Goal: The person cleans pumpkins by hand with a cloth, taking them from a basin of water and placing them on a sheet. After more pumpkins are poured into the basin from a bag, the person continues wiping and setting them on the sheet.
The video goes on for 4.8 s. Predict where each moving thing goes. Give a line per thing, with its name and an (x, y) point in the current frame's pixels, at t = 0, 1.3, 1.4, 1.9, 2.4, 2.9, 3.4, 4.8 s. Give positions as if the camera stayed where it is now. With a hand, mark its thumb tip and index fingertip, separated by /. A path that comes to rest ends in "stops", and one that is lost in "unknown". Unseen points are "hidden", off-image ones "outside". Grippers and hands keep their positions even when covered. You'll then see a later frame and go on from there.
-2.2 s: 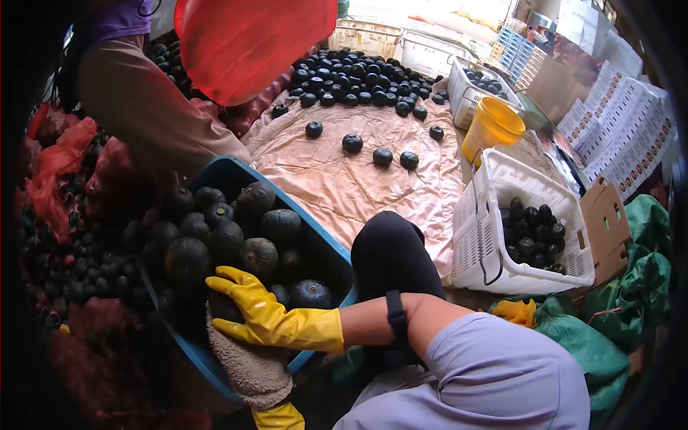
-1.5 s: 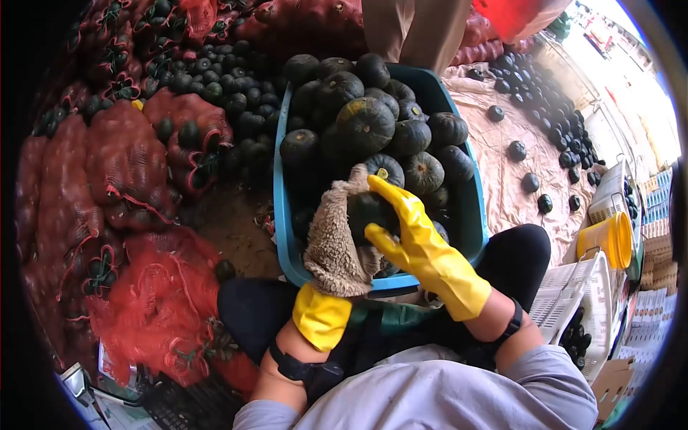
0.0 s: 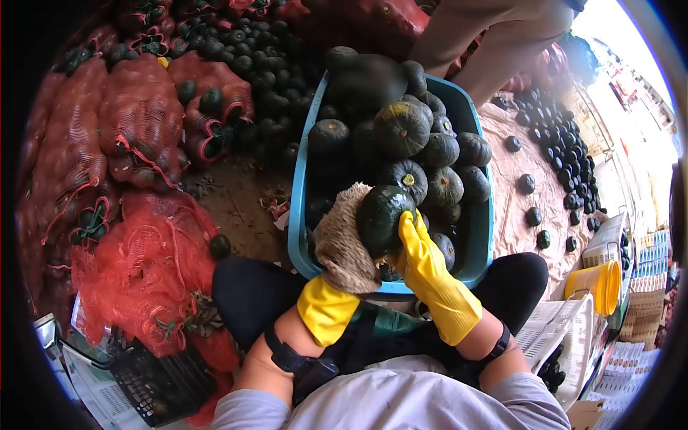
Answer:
beige fluffy cloth: (344, 242) (345, 238) (341, 230) (328, 234) (337, 229) (356, 229) (365, 237) (365, 218)
dark green pumpkin: (385, 219) (391, 218) (389, 237) (375, 236) (384, 226) (394, 215) (431, 216) hidden
dark green pumpkin: (440, 252) (440, 252) (440, 252) (440, 252) (440, 252) (440, 252) (440, 252) (449, 241)
left hand: (397, 229)/(377, 187) (409, 239)/(389, 187) (400, 231)/(391, 187) (392, 242)/(366, 193) (394, 229)/(381, 194) (397, 231)/(391, 173) (376, 192)/(388, 211) (369, 210)/(389, 186)
right hand: (391, 228)/(398, 203) (385, 240)/(397, 195) (381, 256)/(395, 196) (381, 251)/(386, 197) (376, 252)/(400, 193) (371, 248)/(408, 182) (450, 209)/(430, 189) (457, 233)/(445, 216)

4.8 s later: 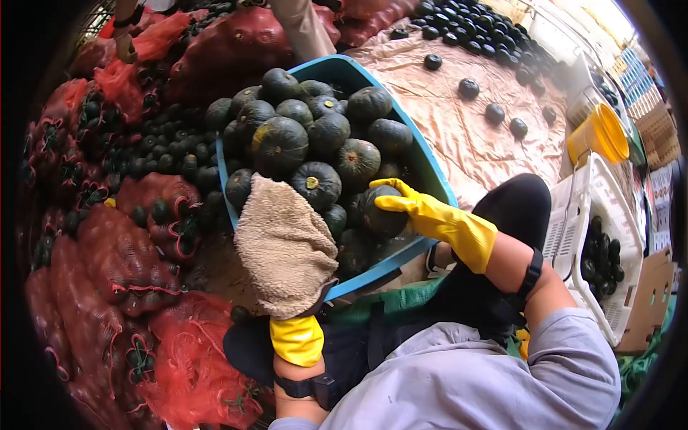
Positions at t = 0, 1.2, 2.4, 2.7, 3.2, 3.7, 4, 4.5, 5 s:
beige fluffy cloth: (284, 245) (268, 261) (270, 268) (272, 270) (270, 271) (260, 273) (269, 262) (274, 261) (280, 260)
dark green pumpkin: (384, 210) (311, 256) (313, 246) (315, 246) (315, 256) (439, 79) hidden hidden hidden
dark green ribbed pumpkin: (355, 253) (355, 253) (355, 253) (355, 253) (355, 253) (355, 253) (345, 254) (356, 249) (383, 228)
left hand: (279, 237)/(290, 203) (323, 245)/(294, 217) (319, 254)/(274, 222) (316, 245)/(268, 215) (322, 253)/(276, 221) (292, 247)/(262, 218) (306, 250)/(271, 220) (315, 238)/(289, 221) (318, 241)/(291, 226)
right hand: (378, 202)/(369, 188) (305, 254)/(295, 214) (311, 235)/(304, 215) (315, 264)/(295, 208) (318, 274)/(291, 219) (431, 132)/(413, 116) (346, 263)/(355, 227) (379, 236)/(374, 232) (382, 235)/(388, 206)

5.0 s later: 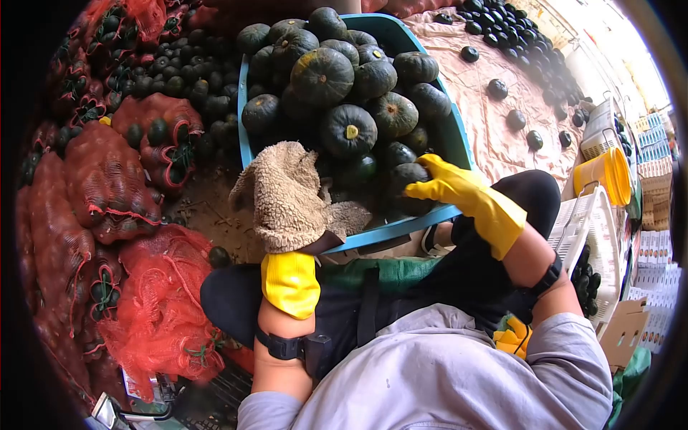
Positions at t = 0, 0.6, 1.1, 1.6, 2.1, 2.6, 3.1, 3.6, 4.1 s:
beige fluffy cloth: (290, 198) (278, 199) (296, 187) (293, 198) (301, 177) (311, 184) (310, 180) (300, 182) (293, 188)
dark green ribbed pumpkin: (409, 188) (412, 169) (411, 164) (413, 161) (458, 118) (320, 119) (328, 129) (310, 150) (317, 159)
left hand: (338, 186)/(311, 163) (320, 178)/(296, 152) (325, 171)/(305, 145) (324, 190)/(314, 158) (322, 166)/(316, 137) (361, 139)/(351, 108) (355, 155)/(323, 101) (341, 163)/(304, 107) (342, 172)/(310, 121)
right hand: (407, 195)/(414, 169) (440, 193)/(432, 165) (404, 198)/(409, 172) (416, 193)/(421, 172) (458, 109)/(425, 102) (316, 144)/(316, 105) (331, 153)/(336, 106) (321, 152)/(306, 126) (330, 177)/(325, 122)

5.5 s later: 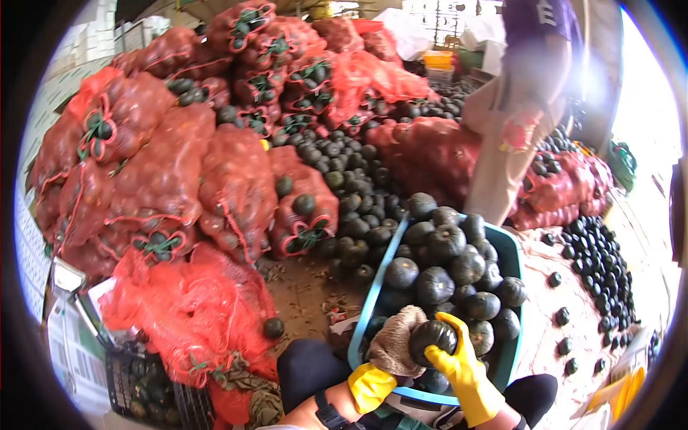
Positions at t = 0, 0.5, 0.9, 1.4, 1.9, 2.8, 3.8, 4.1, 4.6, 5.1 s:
beige fluffy cloth: (396, 342) (399, 344) (401, 338) (396, 336) (406, 341) (410, 336) (430, 346) (416, 342) (420, 338) (422, 343)
dark green ribbed pumpkin: (432, 343) (435, 348) (434, 348) (430, 337) (433, 336) (449, 322) (449, 328) (439, 332) (444, 323) (450, 321)
left hand: (433, 351)/(431, 323) (439, 363)/(439, 323) (435, 351)/(438, 315) (435, 347)/(432, 312) (445, 356)/(436, 313) (437, 340)/(440, 301) (450, 312)/(468, 320) (441, 321)/(447, 312) (443, 315)/(446, 307) (456, 326)/(446, 302)
right hand: (425, 351)/(442, 317) (433, 353)/(442, 319) (431, 353)/(440, 320) (433, 338)/(435, 316) (435, 335)/(440, 315) (460, 322)/(464, 302) (433, 335)/(457, 309) (421, 341)/(445, 310) (435, 333)/(456, 308) (441, 327)/(465, 303)

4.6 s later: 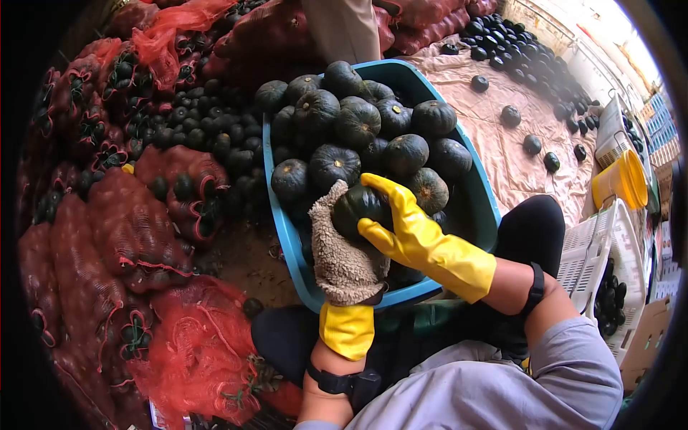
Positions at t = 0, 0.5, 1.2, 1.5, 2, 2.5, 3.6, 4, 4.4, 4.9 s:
beige fluffy cloth: (344, 253) (352, 256) (350, 268) (325, 258) (332, 249) (326, 253) (347, 254) (338, 257) (342, 261) (329, 255)
dark green ribbed pumpkin: (361, 214) (367, 207) (474, 205) (642, 233) hidden hidden hidden hidden hidden hidden
green pumpkin with yellow patch: (411, 229) (411, 229) (411, 229) (411, 229) (389, 218) (424, 197) (384, 220) (382, 216) (383, 219) (371, 239)
left hand: (350, 210)/(350, 194) (377, 211)/(347, 187) (353, 262)/(335, 257) (341, 328)/(337, 313) (376, 237)/(368, 232) (362, 239)/(352, 209) (385, 224)/(364, 187) (364, 231)/(352, 197) (386, 243)/(349, 199) (381, 235)/(360, 202)
right hand: (360, 231)/(366, 186) (362, 221)/(370, 174) (515, 184)/(460, 182) (642, 237)/(637, 211) (388, 231)/(380, 198) (458, 168)/(414, 167) (378, 250)/(379, 196) (376, 229)/(367, 200) (383, 236)/(377, 185) (374, 260)/(368, 203)

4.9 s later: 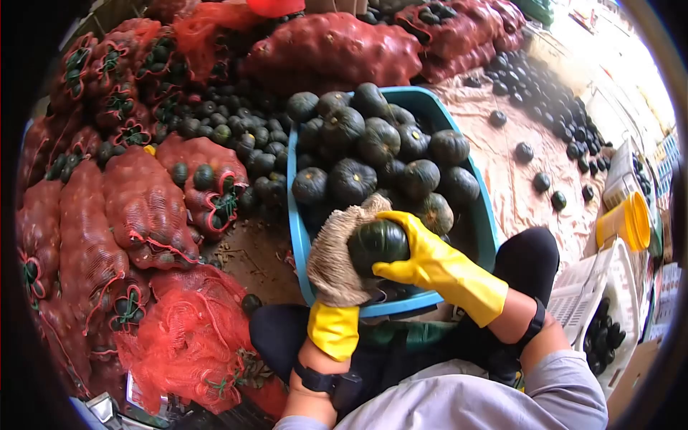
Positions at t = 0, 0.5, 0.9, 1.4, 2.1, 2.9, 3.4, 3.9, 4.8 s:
beige fluffy cloth: (339, 256) (337, 255) (337, 252) (351, 255) (349, 258) (349, 266) (370, 261) (376, 265) (358, 252)
green pumpkin with yellow patch: (378, 248) (376, 245) (380, 254) (392, 245) (391, 238) (375, 234) (390, 218) (431, 263) hidden
brownish mottled green pumpkin: (433, 214) (433, 214) (433, 214) (433, 214) (433, 214) (433, 214) (433, 214) (433, 214) (421, 248)
left hand: (388, 245)/(374, 212) (393, 246)/(372, 213) (383, 255)/(363, 215) (382, 250)/(386, 203) (390, 251)/(378, 207) (394, 240)/(371, 205) (383, 214)/(378, 192) (391, 236)/(397, 236) (393, 238)/(388, 230)
right hand: (379, 265)/(380, 215) (383, 247)/(378, 216) (383, 276)/(379, 215) (385, 265)/(388, 212) (384, 264)/(391, 204) (383, 235)/(384, 211) (385, 226)/(405, 186) (451, 234)/(422, 232) (438, 240)/(414, 219)

